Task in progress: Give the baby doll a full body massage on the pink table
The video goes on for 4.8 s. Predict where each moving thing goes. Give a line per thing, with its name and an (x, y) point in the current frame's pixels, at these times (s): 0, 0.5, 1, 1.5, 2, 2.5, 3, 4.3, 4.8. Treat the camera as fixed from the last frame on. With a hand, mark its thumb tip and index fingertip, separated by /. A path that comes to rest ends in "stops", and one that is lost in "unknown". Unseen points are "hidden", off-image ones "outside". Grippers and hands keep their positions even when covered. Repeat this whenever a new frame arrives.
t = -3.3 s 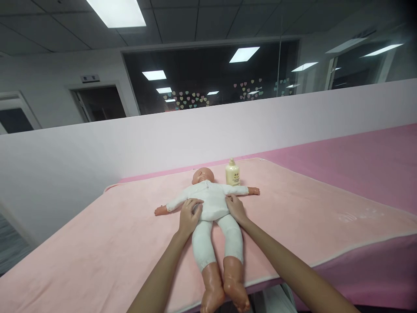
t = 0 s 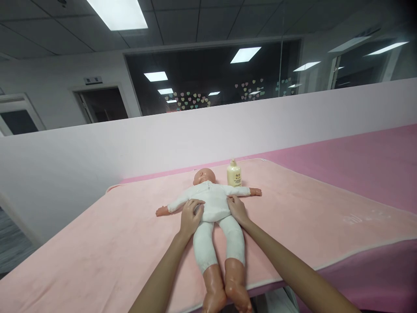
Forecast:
left hand: (202, 206)/(206, 205) (202, 206)/(206, 205) (202, 206)/(206, 205) (202, 206)/(206, 205) (201, 206)/(206, 205) (198, 206)/(203, 205) (208, 209)/(208, 201) (202, 198)/(207, 197) (204, 191)/(205, 188)
right hand: (229, 199)/(226, 199) (229, 198)/(226, 199) (229, 198)/(226, 199) (229, 199)/(226, 198) (229, 199)/(226, 198) (223, 203)/(218, 203) (222, 213)/(213, 213) (214, 195)/(214, 193) (215, 191)/(215, 194)

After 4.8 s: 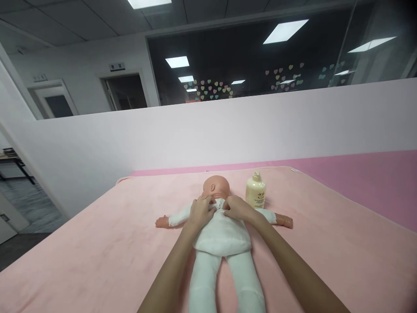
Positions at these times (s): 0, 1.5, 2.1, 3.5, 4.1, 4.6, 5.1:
baby doll in white onesie: (222, 233) (219, 233) (219, 233) (219, 233) (219, 233) (215, 240) (223, 238)
left hand: (214, 208)/(216, 204) (198, 256)/(202, 240) (185, 231)/(191, 235) (189, 235)/(194, 232) (190, 234)/(194, 225) (186, 233)/(196, 228) (189, 236)/(197, 228)
right hand: (228, 211)/(229, 216) (246, 248)/(240, 230) (244, 246)/(239, 229) (251, 251)/(246, 237) (213, 193)/(228, 189) unknown

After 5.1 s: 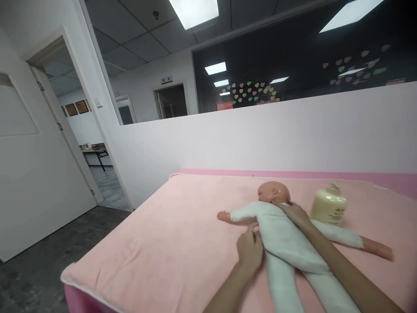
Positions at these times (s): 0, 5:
baby doll in white onesie: (291, 242) (313, 224)
left hand: (258, 231)/(262, 225) (272, 247)/(276, 243)

